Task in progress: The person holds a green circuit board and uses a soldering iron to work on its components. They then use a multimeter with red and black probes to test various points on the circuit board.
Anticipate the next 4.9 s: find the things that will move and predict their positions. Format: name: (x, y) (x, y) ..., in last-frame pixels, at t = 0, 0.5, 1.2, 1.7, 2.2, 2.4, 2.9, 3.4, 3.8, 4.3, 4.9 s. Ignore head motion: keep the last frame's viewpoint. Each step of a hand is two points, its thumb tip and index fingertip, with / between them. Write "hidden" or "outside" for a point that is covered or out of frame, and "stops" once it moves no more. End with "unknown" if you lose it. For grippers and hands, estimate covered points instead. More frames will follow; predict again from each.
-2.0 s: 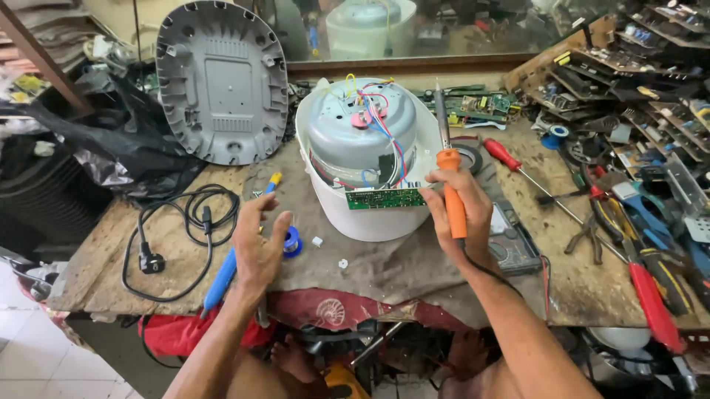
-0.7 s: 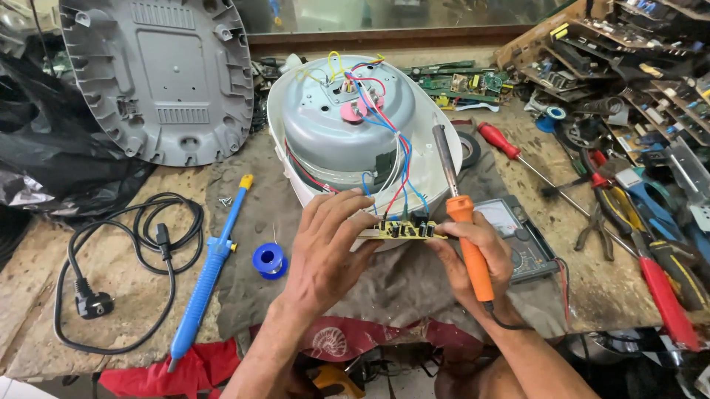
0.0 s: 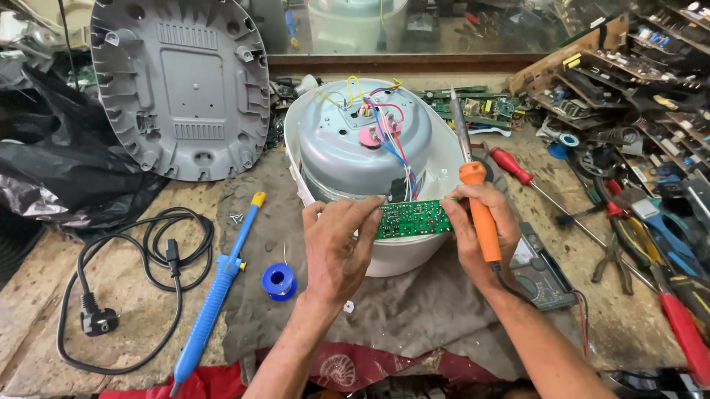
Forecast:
left hand: (381, 212)/(385, 200) (386, 211)/(395, 196) (397, 210)/(402, 205) (398, 209)/(398, 205) (400, 210)/(396, 205) (402, 207)/(395, 205) (384, 197)/(379, 207) (394, 197)/(377, 207) (392, 198)/(368, 205) (396, 199)/(371, 204) (394, 198)/(374, 208)
right hand: (448, 200)/(462, 190) (446, 207)/(461, 196) (450, 209)/(467, 197) (450, 205)/(467, 193) (449, 206)/(465, 192) (447, 207)/(463, 193) (438, 206)/(456, 190) stops

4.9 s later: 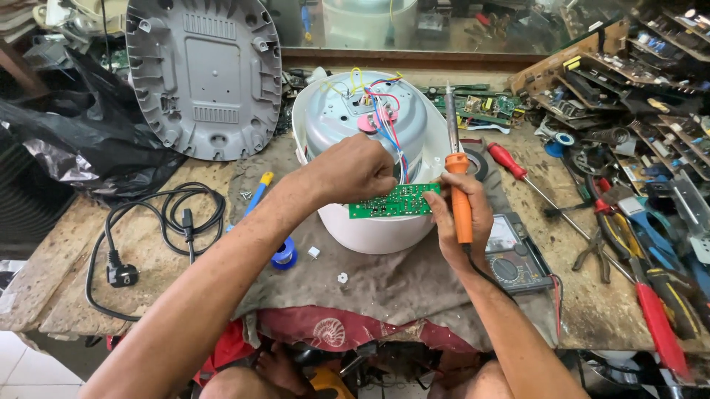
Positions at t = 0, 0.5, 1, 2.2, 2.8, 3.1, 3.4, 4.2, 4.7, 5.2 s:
left hand: (389, 179)/(370, 186) (388, 179)/(365, 182) (386, 182)/(366, 183) (388, 187)/(386, 179) (389, 190)/(383, 187) (388, 187)/(382, 188) (389, 193)/(385, 189) (381, 181)/(387, 185) (381, 187)/(388, 179) (390, 177)/(378, 188)

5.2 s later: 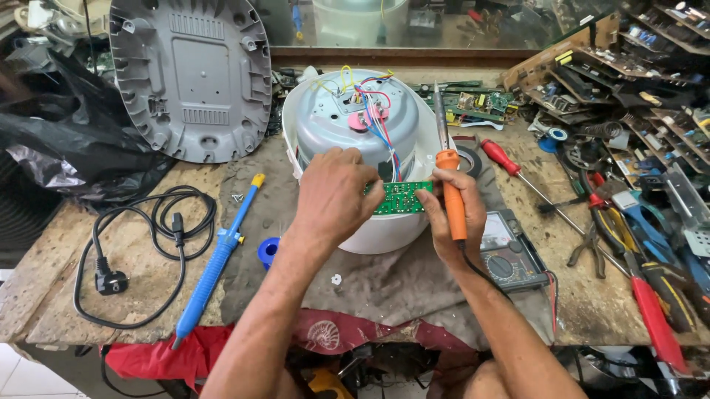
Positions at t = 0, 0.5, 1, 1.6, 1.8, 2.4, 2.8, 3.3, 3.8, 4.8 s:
left hand: (381, 176)/(370, 188) (378, 178)/(360, 189) (379, 178)/(365, 184) (378, 178)/(362, 184) (371, 179)/(354, 183) (378, 180)/(358, 183) (382, 179)/(365, 184) (377, 197)/(376, 183) (388, 201)/(374, 177) (388, 220)/(370, 182)
right hand: (423, 188)/(440, 172) (422, 191)/(438, 173) (422, 189)/(438, 172) (420, 191)/(435, 172) (419, 192)/(435, 172) (418, 192)/(434, 173) (422, 191)/(438, 172) (421, 191)/(440, 172) (423, 191)/(441, 171) (391, 190)/(438, 147)

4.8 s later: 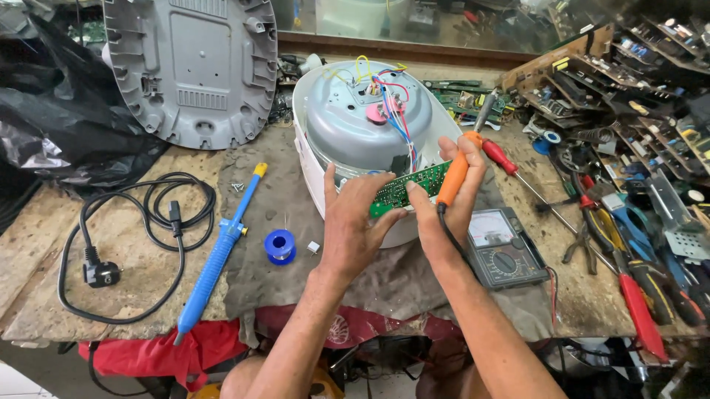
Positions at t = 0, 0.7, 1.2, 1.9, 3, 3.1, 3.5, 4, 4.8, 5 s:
orange-handled soldering iron: (470, 144) (465, 141) (469, 147) (474, 163) (545, 187) (543, 189) (494, 186) (492, 189) (445, 161) (440, 160)
left hand: (408, 213)/(393, 174) (408, 213)/(391, 180) (404, 217)/(393, 176) (392, 217)/(381, 169) stops
right hand: (413, 183)/(464, 141) (411, 183)/(460, 138) (429, 175)/(464, 147) (444, 190)/(470, 166) (528, 218)/(540, 201) (520, 224)/(534, 204) (463, 213)/(483, 191) (460, 218)/(481, 197) (425, 186)/(425, 173) (425, 182)/(420, 172)

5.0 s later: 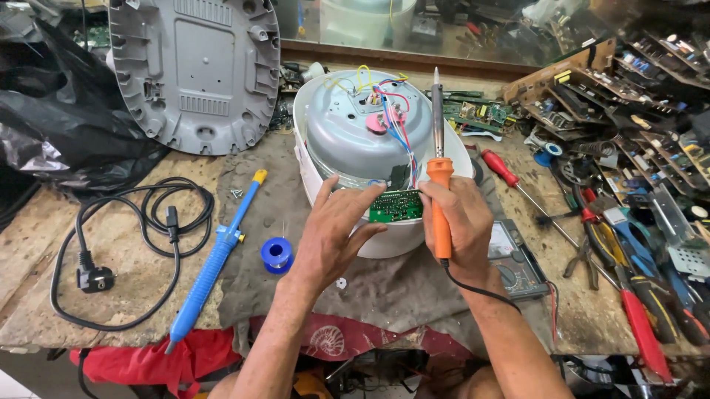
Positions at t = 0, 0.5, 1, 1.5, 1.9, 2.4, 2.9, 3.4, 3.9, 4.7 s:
green circuit board: (408, 206) (403, 206) (410, 203) (412, 202) (415, 207) (416, 219) (414, 221) (414, 220) (415, 213) (413, 211)
orange-handled soldering iron: (439, 172) (461, 171) (476, 176) (489, 185) (493, 189) (493, 200) (488, 203) (488, 201) (493, 190) (656, 194)
left hand: (388, 230)/(384, 184) (379, 218)/(379, 184) (385, 226)/(374, 179) (384, 227)/(373, 179) (381, 219)/(372, 186) (371, 217)/(371, 224) (360, 216)/(367, 231) (366, 219)/(371, 228) (378, 212)/(377, 201) (370, 213)/(373, 197)
right hand: (424, 194)/(419, 183) (445, 193)/(441, 181) (457, 193)/(456, 186) (458, 205)/(476, 192) (458, 212)/(482, 196) (458, 226)/(477, 212) (458, 226)/(466, 216) (459, 226)/(471, 213) (455, 214)/(482, 196) (683, 199)/(670, 196)

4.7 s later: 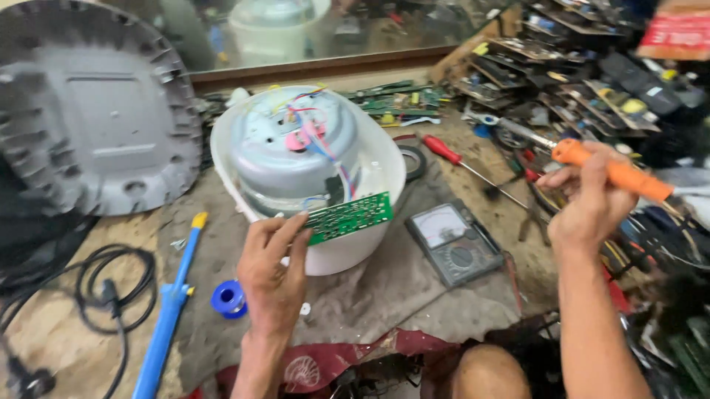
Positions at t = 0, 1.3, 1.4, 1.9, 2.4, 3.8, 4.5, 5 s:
orange-handled soldering iron: (575, 153) (566, 122) stops
red utility knife: (616, 260) (616, 260) (616, 260) (616, 260) hidden (436, 253) stops
left hand: (306, 230)/(304, 214) (324, 238)/(315, 204) (320, 239)/(313, 206) (324, 237)/(318, 203) (328, 239)/(318, 204) stops
right hand: (597, 154)/(589, 151) (496, 201)/(490, 191) (494, 203)/(491, 194) (579, 192)/(571, 193) (604, 263)/(596, 259) (358, 216)/(341, 214) stops

